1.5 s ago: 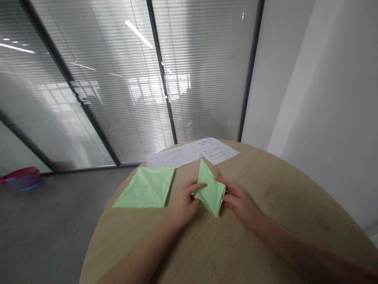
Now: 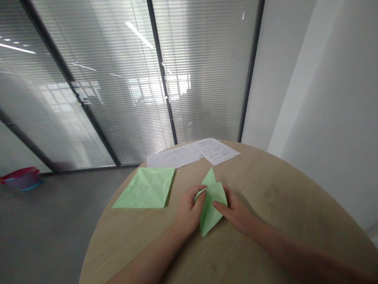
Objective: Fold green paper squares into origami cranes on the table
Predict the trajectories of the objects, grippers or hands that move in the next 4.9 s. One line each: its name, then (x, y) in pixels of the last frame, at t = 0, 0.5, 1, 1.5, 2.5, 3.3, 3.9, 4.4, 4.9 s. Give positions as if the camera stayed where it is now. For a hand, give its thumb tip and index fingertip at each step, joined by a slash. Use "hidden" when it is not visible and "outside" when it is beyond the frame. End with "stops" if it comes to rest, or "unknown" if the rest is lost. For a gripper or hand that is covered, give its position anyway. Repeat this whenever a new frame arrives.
partly folded green paper crane: (211, 201) (208, 201) (209, 204) (212, 207) (213, 221) (213, 202) (215, 192) (220, 188) (214, 192)
left hand: (204, 191)/(210, 190) (196, 184)/(203, 190) (207, 189)/(204, 182) (209, 192)/(208, 206) (204, 187)/(206, 193) (210, 195)/(211, 206) (216, 207)/(207, 213) (207, 204)/(208, 209) (211, 195)/(202, 193)
right hand: (212, 202)/(211, 191) (221, 197)/(209, 194) (212, 201)/(210, 189) (213, 197)/(214, 197) (209, 209)/(212, 211) (213, 195)/(212, 204) (215, 192)/(215, 198) (220, 186)/(218, 191) (218, 189)/(213, 195)

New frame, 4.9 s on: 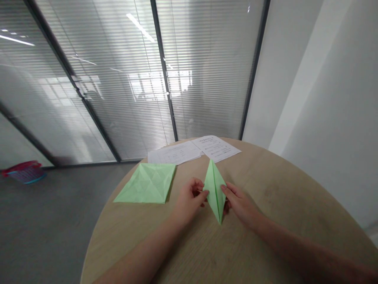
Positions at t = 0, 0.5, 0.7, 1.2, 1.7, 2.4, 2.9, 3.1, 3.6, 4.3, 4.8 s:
partly folded green paper crane: (215, 189) (216, 190) (216, 193) (214, 194) (214, 194) (214, 192) (214, 194) (211, 198) (211, 204) (204, 203) (202, 202)
left hand: (212, 192)/(203, 190) (205, 195)/(209, 196) (207, 195)/(212, 196) (215, 193)/(210, 194) (214, 197)/(216, 193) (213, 195)/(214, 195) (209, 195)/(203, 180) (211, 194)/(198, 172) (215, 196)/(211, 195) (205, 186)/(202, 191) (202, 181)/(199, 186)
right hand: (219, 187)/(214, 192) (215, 194)/(216, 191) (215, 197)/(215, 195) (216, 197)/(214, 197) (214, 200)/(218, 201) (216, 196)/(216, 197) (215, 194)/(210, 192) (213, 196)/(210, 199) (210, 201)/(210, 204) (208, 208)/(212, 213) (209, 210)/(204, 203)

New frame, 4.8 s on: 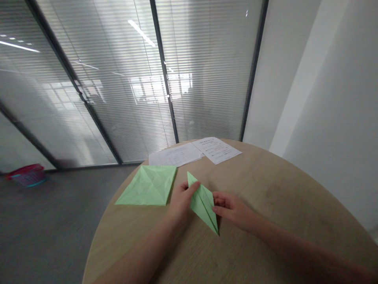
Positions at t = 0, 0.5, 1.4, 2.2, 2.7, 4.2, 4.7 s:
partly folded green paper crane: (203, 203) (209, 208) (212, 200) (217, 197) (219, 195) (214, 186) (212, 192)
left hand: (202, 182)/(199, 187) (197, 179)/(205, 184) (213, 193)/(205, 194) (216, 200)/(213, 196) (216, 196)/(211, 203) (221, 193)/(217, 186) (217, 192)/(217, 192)
right hand: (209, 211)/(204, 204) (209, 202)/(214, 207) (211, 198)/(213, 197) (215, 193)/(214, 196) (217, 189)/(216, 190) (217, 192)/(220, 182) (218, 192)/(222, 192)

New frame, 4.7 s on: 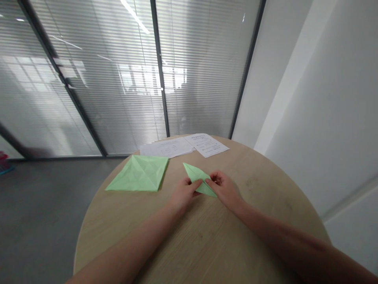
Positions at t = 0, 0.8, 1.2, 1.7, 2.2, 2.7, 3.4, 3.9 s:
partly folded green paper crane: (200, 180) (200, 181) (196, 183) (192, 183) (196, 194) (197, 195) (205, 179) (205, 181)
left hand: (205, 180)/(205, 180) (204, 180)/(203, 181) (200, 175)/(198, 178) (192, 167)/(190, 171) (203, 176)/(202, 178) (204, 176)/(203, 180) (199, 185)/(207, 181) (207, 183)/(210, 177)
right hand: (205, 180)/(209, 181) (204, 181)/(208, 178) (200, 185)/(202, 188) (199, 191)/(194, 191) (199, 188)/(203, 197) (196, 193)/(205, 202) (203, 179)/(209, 189) (205, 178)/(206, 182)

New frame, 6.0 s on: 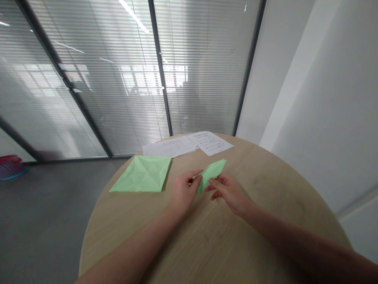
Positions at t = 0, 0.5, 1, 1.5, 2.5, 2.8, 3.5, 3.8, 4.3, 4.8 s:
partly folded green paper crane: (209, 177) (211, 179) (205, 183) (207, 189) (206, 193) (205, 193) (213, 182) (212, 183) (207, 186) (208, 185)
left hand: (201, 177)/(205, 173) (205, 179)/(207, 182) (204, 179)/(203, 184) (205, 181)/(204, 189) (202, 177)/(199, 189) (202, 178)/(201, 189) (209, 185)/(204, 197) (206, 182)/(206, 187) (205, 182)/(204, 177) (206, 180)/(204, 175)
right hand: (208, 181)/(206, 181) (207, 181)/(206, 184) (207, 183)/(206, 181) (205, 185)/(207, 190) (203, 188)/(205, 192) (201, 192)/(203, 194) (210, 178)/(212, 184) (208, 180)/(209, 186) (204, 184)/(206, 190) (209, 181)/(206, 169)

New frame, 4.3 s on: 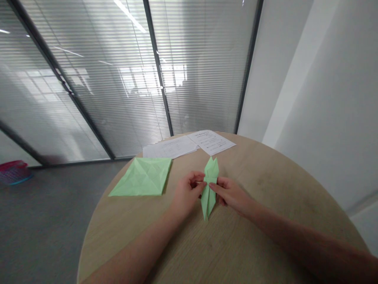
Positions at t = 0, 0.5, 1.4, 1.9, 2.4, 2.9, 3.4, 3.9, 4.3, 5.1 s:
partly folded green paper crane: (209, 187) (209, 186) (211, 185) (208, 187) (211, 187) (207, 186) (212, 177) (212, 177) stops
left hand: (207, 183)/(205, 178) (208, 181)/(206, 176) (211, 181)/(204, 179) (208, 180)/(203, 177) (211, 183)/(205, 187) (209, 181)/(207, 185) (207, 185)/(212, 182) (210, 188)/(212, 182) (207, 184)/(213, 184) (206, 184)/(212, 186)
right hand: (206, 185)/(207, 191) (211, 181)/(208, 169) (210, 183)/(215, 185) (210, 184)/(209, 185) (209, 187)/(211, 183) (209, 183)/(209, 186) (208, 186)/(206, 183) stops

